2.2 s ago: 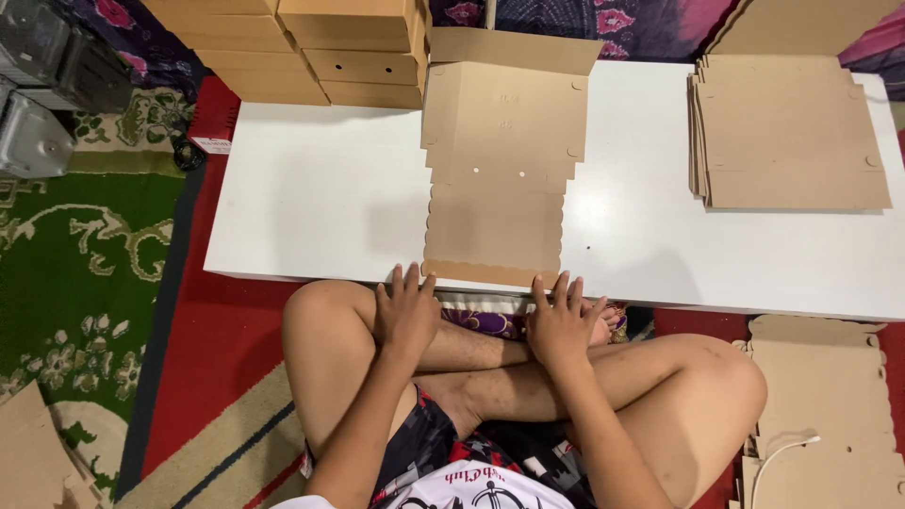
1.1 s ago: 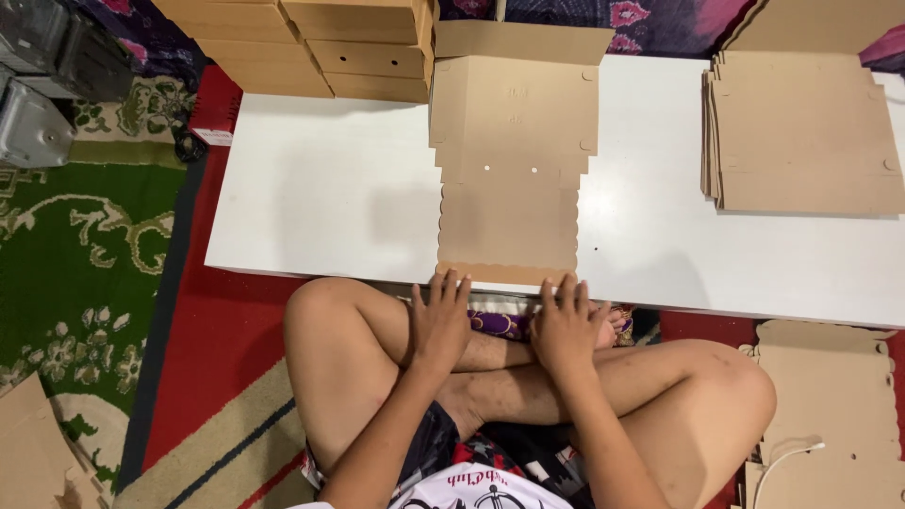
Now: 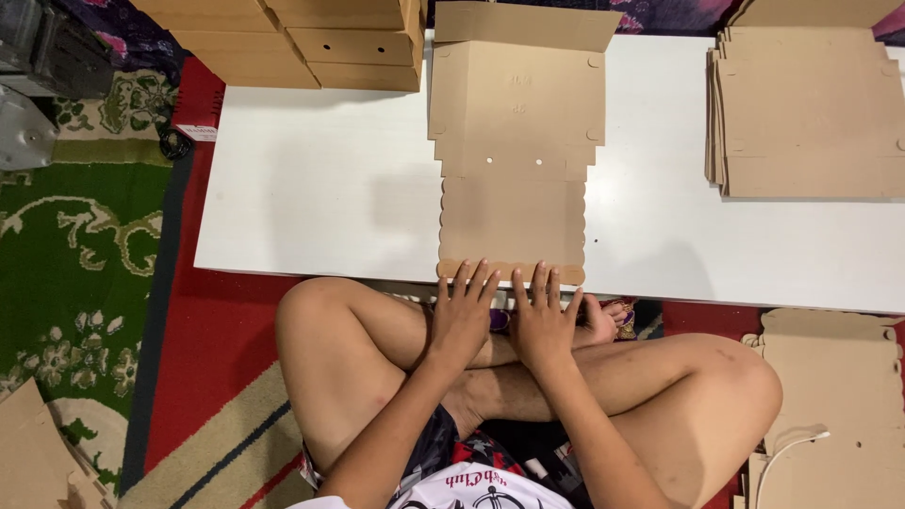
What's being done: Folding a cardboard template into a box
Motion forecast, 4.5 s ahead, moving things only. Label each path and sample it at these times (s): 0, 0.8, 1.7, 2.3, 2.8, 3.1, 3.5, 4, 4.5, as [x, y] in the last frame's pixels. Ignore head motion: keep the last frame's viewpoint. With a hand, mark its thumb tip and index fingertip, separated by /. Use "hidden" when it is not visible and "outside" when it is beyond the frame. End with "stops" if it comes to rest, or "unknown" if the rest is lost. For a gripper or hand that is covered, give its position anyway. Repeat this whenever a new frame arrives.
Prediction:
left hand: [487, 311]/[498, 273] [476, 316]/[480, 277] [450, 311]/[442, 279] [488, 316]/[497, 276] [460, 308]/[459, 274] [460, 307]/[450, 271] [485, 312]/[498, 273] [466, 307]/[467, 270] [483, 299]/[482, 265]
right hand: [513, 322]/[517, 274] [518, 312]/[523, 276] [555, 308]/[563, 279] [519, 318]/[523, 272] [549, 318]/[560, 278] [547, 309]/[563, 269] [504, 321]/[507, 274] [531, 314]/[552, 274] [525, 313]/[540, 270]

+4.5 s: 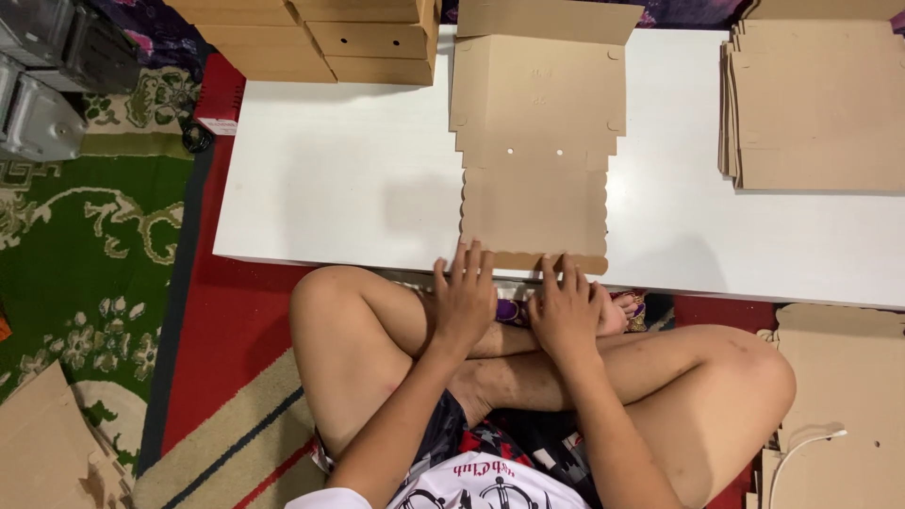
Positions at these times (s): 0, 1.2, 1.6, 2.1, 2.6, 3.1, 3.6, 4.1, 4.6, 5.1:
flat brown cardboard box template: [536, 137] [519, 137] [511, 138] [511, 141] [510, 142] [510, 142] [510, 141] [512, 135] stops
left hand: [491, 285]/[490, 252] [500, 292]/[506, 260] [500, 276]/[497, 264] [500, 275]/[494, 271] [504, 271]/[484, 269] [454, 268]/[444, 264] [493, 305]/[493, 267] [462, 288]/[457, 257] [487, 279]/[483, 253] [490, 297]/[498, 257]
right hand: [533, 300]/[548, 257] [531, 296]/[537, 256] [527, 296]/[526, 260] [532, 278]/[533, 270] [523, 269]/[537, 266] [545, 271]/[571, 256] [508, 308]/[509, 263] [524, 315]/[548, 262] [522, 301]/[527, 254] [524, 312]/[526, 261]

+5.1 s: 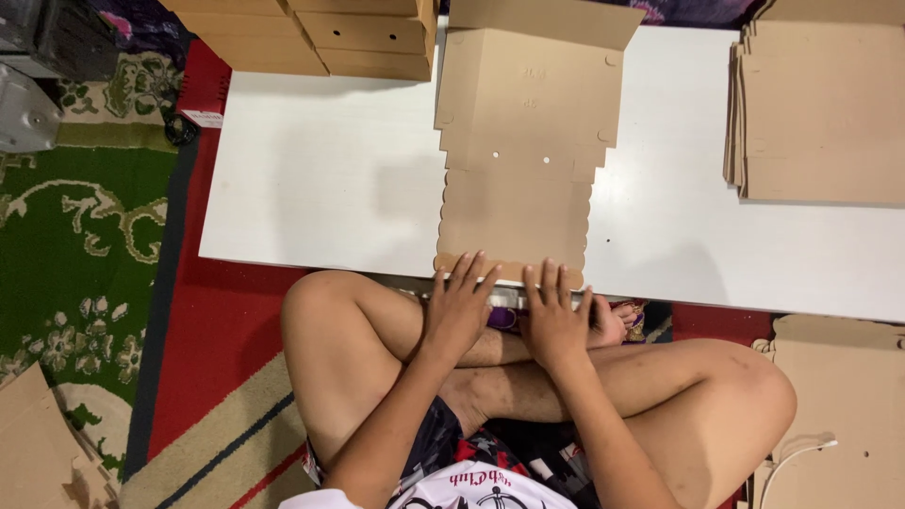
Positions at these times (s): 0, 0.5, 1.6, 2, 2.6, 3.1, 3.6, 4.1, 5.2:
left hand: [490, 307]/[499, 267] [485, 301]/[465, 259] [487, 299]/[488, 258] [485, 308]/[480, 269] [481, 303]/[477, 263] [477, 301]/[480, 265] [454, 296]/[439, 264] [485, 295]/[487, 268] [459, 278]/[440, 283]
right hand: [524, 322]/[527, 270] [538, 304]/[548, 265] [526, 307]/[526, 259] [521, 323]/[523, 267] [521, 307]/[524, 259] [528, 318]/[521, 264] [553, 302]/[569, 258] [516, 304]/[512, 261] [531, 305]/[549, 269]

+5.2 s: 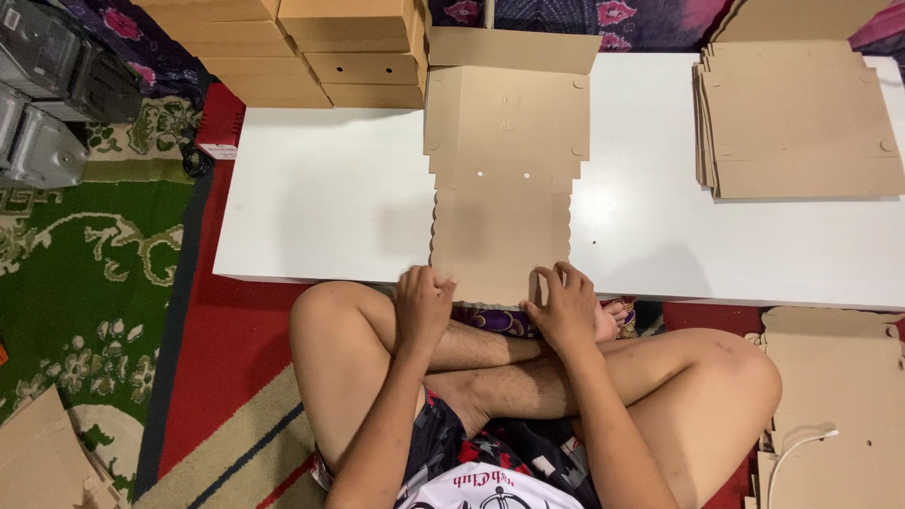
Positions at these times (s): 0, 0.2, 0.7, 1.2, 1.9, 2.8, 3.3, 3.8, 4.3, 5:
flat brown cardboard box template: [505, 167] [504, 167] [514, 167] [553, 146] [571, 162] [519, 187] [529, 196] [540, 198] [537, 194] [530, 195]
left hand: [455, 281]/[438, 286] [453, 289]/[434, 256] [473, 295]/[469, 263] [472, 291]/[465, 264] [472, 292]/[465, 265] [473, 268]/[460, 236] [446, 260]/[430, 230] [442, 272]/[427, 245] [450, 271]/[425, 239] [437, 265]/[409, 234]
right hand: [524, 304]/[539, 270] [524, 303]/[546, 254] [527, 278]/[553, 245] [557, 256]/[574, 226] [533, 263]/[557, 238] [517, 280]/[525, 255] [532, 273]/[536, 255] [540, 267]/[558, 240] [578, 231]/[590, 205] [673, 225]/[687, 209]

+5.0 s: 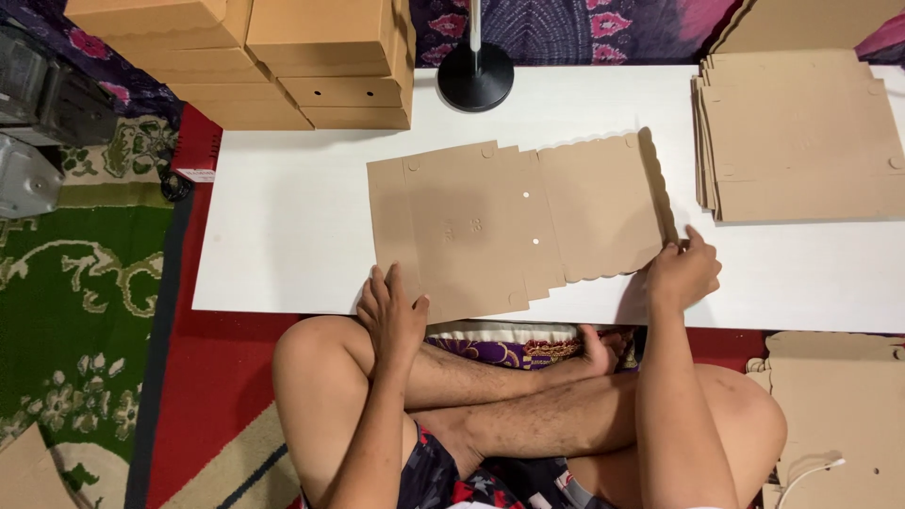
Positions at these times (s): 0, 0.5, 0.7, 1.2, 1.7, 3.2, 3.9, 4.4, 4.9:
flat brown cardboard box template: [523, 221] [526, 211] [531, 209] [533, 208] [497, 206] [504, 175] [508, 183] stops
left hand: [426, 299]/[396, 266] [449, 308]/[423, 281] [460, 314]/[432, 292] [465, 316]/[440, 294] [484, 343]/[484, 317] [428, 308]/[414, 278] [441, 331]/[430, 291] [438, 318]/[420, 285] [435, 321]/[430, 294]
right hand: [674, 248]/[689, 231] [684, 207]/[686, 189] [694, 200]/[728, 186] [621, 228]/[647, 211] [596, 189]/[619, 158] [511, 323]/[509, 273] [490, 339]/[492, 283] [490, 331]/[497, 288] [492, 318]/[497, 279]

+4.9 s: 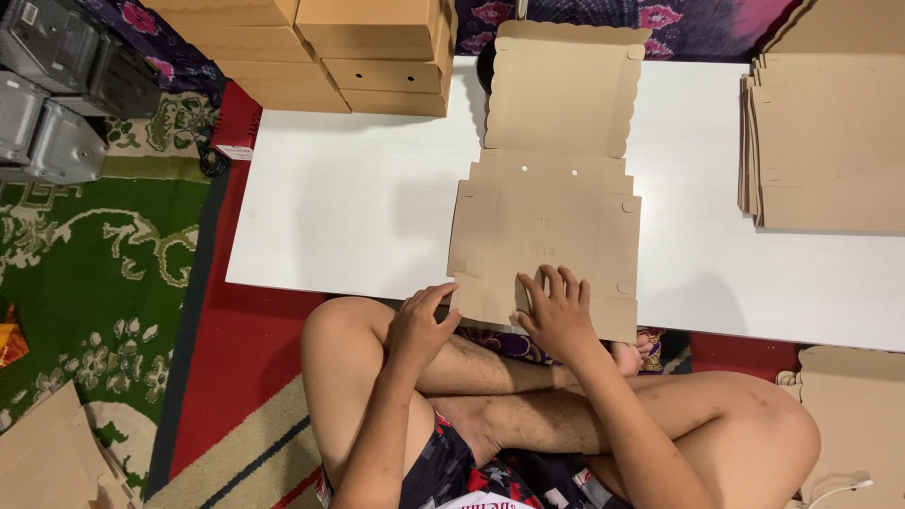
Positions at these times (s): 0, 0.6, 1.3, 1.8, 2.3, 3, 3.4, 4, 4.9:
flat brown cardboard box template: [549, 180] [546, 179] [551, 191] [551, 203] stops
left hand: [460, 313]/[456, 286] [488, 293]/[483, 279] [456, 296]/[455, 269] [466, 310]/[463, 284] [475, 308]/[474, 300] [483, 303]/[486, 303] stops
right hand: [516, 314]/[523, 276] [481, 310]/[500, 256] [497, 303]/[513, 281] [498, 311]/[516, 296] [496, 304]/[505, 289] [498, 299]/[501, 285] [494, 297]/[496, 282] stops

